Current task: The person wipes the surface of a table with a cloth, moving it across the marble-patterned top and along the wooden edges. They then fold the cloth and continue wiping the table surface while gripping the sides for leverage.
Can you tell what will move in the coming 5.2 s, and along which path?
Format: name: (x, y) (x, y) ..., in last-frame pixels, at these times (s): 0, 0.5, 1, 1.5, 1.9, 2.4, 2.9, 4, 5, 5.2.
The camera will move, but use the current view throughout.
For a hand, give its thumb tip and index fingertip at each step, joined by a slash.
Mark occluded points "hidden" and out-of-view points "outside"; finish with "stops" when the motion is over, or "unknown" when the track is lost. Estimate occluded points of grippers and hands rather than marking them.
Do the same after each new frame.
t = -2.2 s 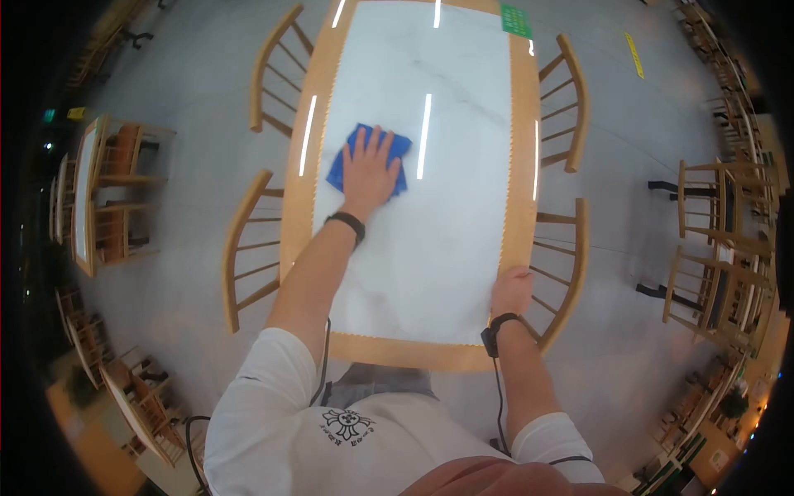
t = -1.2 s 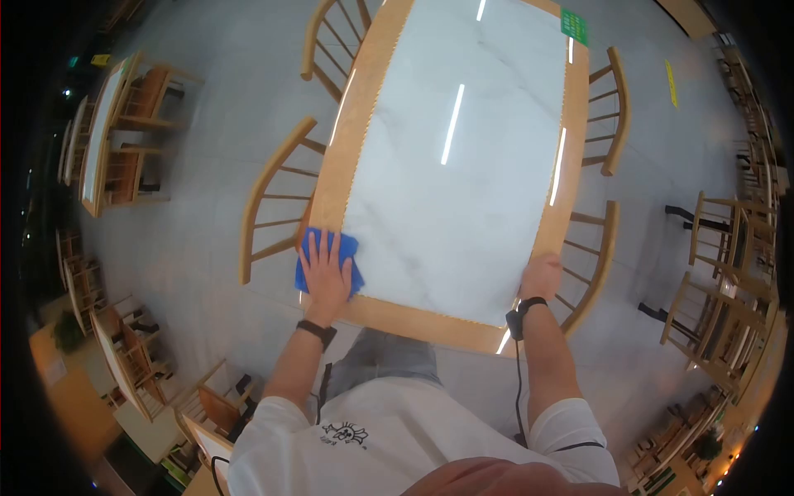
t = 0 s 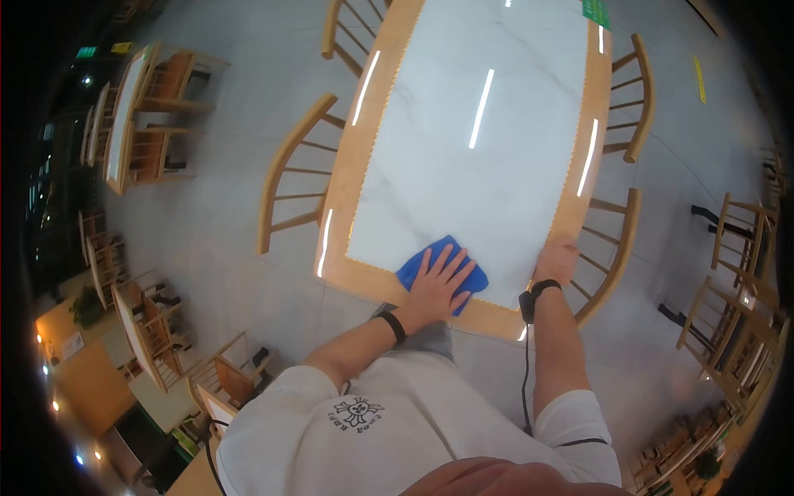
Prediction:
blue cloth: (443, 274) (442, 275) (442, 275) (442, 275) (442, 275) (444, 272) (444, 276) (496, 93) (485, 302) (497, 294)
left hand: (466, 292)/(471, 261) (331, 162)/(337, 177) (335, 161)/(339, 173) (337, 163)/(341, 173) (337, 167)/(339, 175) (341, 165)/(339, 170) (341, 164)/(343, 174) (330, 171)/(340, 182) (335, 163)/(342, 173) (334, 165)/(342, 175)
right hand: (572, 240)/(563, 251) (572, 240)/(565, 249) (573, 241)/(565, 252) (571, 242)/(565, 252) (570, 241)/(566, 252) (433, 271)/(465, 254) (422, 267)/(445, 249) (466, 81)/(481, 61) (462, 297)/(478, 276) (476, 287)/(492, 267)

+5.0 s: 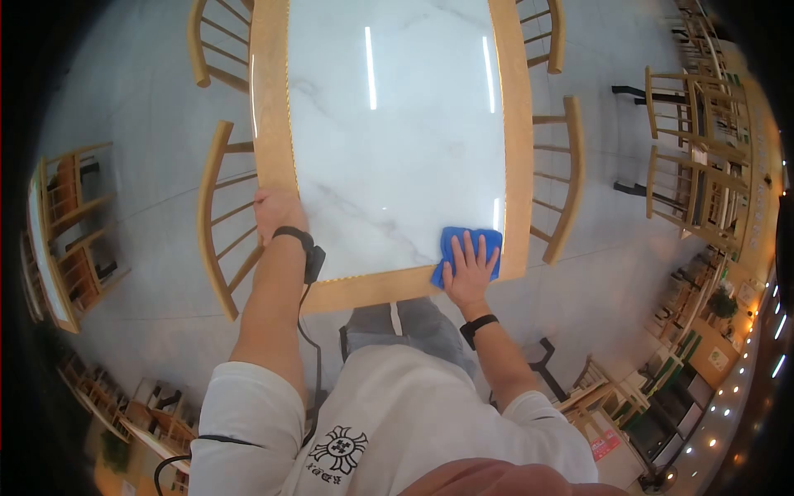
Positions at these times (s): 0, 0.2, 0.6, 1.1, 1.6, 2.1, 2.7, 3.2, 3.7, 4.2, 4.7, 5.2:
blue cloth: (468, 257) (476, 244) (492, 114) (492, 53) (491, 53) (492, 55) (500, 159) (504, 242) (504, 63) (273, 60) (368, 69) (515, 171)
right hand: (447, 264)/(454, 238) (456, 249)/(463, 223) (477, 114)/(480, 87) (479, 46)/(480, 25) (478, 47)/(480, 25) (479, 49)/(482, 27) (488, 159)/(501, 134) (496, 242)/(512, 221) (488, 51)/(500, 33) (242, 73)/(236, 50) (345, 79)/(338, 51) (505, 169)/(518, 146)

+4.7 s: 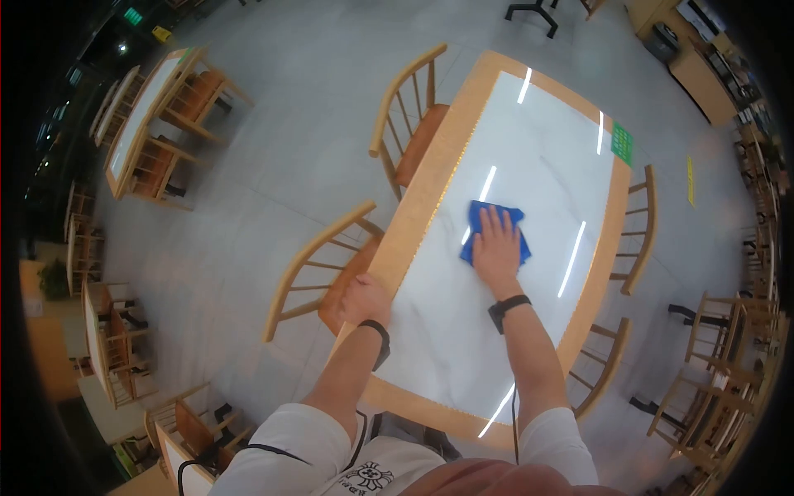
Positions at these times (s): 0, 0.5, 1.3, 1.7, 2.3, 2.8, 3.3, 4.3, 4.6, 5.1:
blue cloth: (495, 233) (555, 366) (510, 216) (413, 250) (543, 371) (526, 413) (578, 294) (551, 365) (514, 422) (546, 378)
right hand: (478, 235)/(485, 210) (549, 360)/(567, 347) (496, 207)/(513, 190) (394, 256)/(398, 227) (532, 370)/(553, 353) (518, 409)/(539, 396) (570, 287)/(587, 272) (537, 362)/(557, 347) (499, 420)/(521, 407) (536, 375)/(556, 360)

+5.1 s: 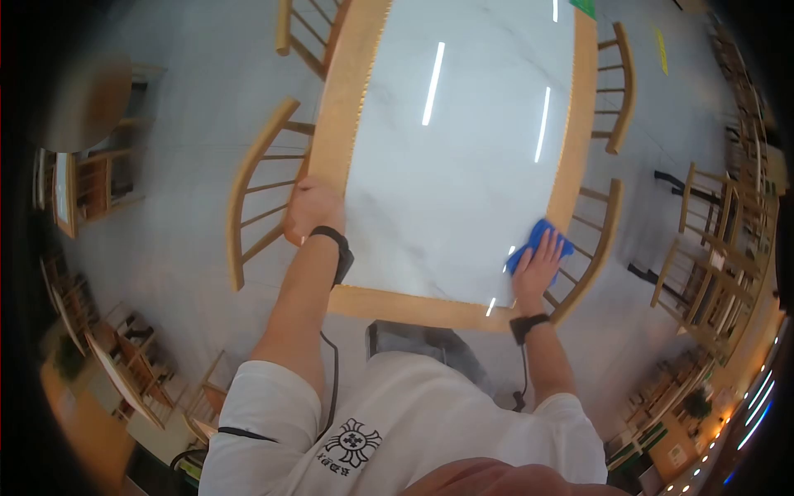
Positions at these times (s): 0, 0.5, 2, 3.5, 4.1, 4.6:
blue cloth: (540, 252) (487, 82) (537, 147) (542, 246) (367, 110) (472, 158)
right hand: (529, 249)/(548, 230) (468, 74)/(487, 54) (523, 136)/(544, 119) (531, 243)/(552, 227) (339, 125)/(339, 91) (450, 164)/(453, 131)

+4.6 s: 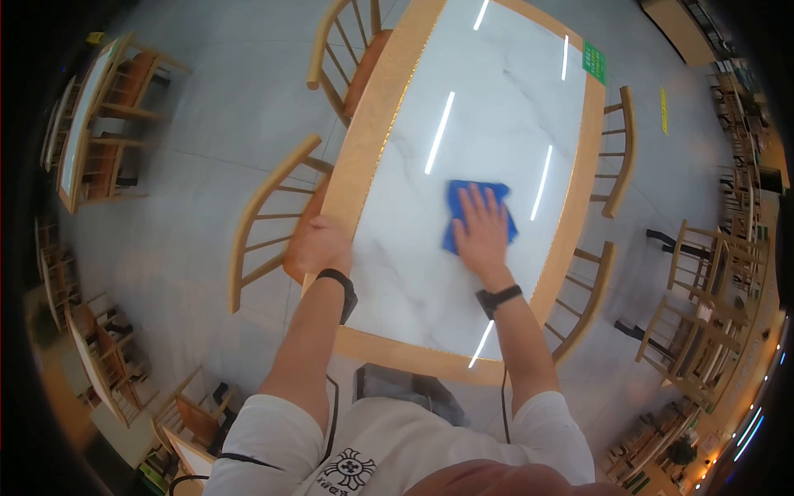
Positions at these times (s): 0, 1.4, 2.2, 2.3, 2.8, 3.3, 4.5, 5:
blue cloth: (479, 217) (463, 20) (564, 153) (573, 172) (530, 304) hidden (505, 301) (468, 365)
right hand: (458, 220)/(464, 189) (442, 15)/(452, 0) unknown

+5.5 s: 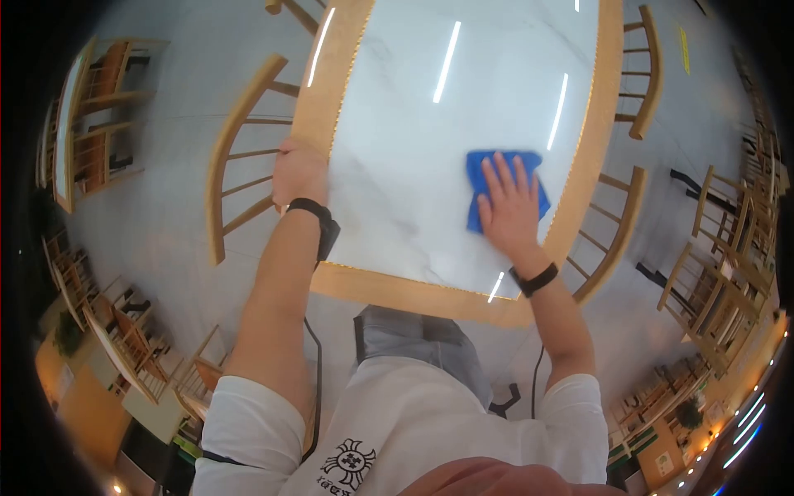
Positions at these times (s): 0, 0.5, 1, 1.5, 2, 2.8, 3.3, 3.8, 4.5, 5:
blue cloth: (506, 190) (528, 81) (478, 206) (444, 295) (459, 175) (457, 89) (404, 282) (399, 260) (371, 18) (367, 157)
right hand: (484, 197)/(487, 160) (506, 73)/(525, 49) (453, 215)/(467, 178) (420, 310)/(417, 284) (432, 188)/(431, 150) (427, 91)/(440, 56) (382, 299)/(374, 272) (391, 288)/(364, 270) (341, 25)/outside (346, 181)/(330, 149)

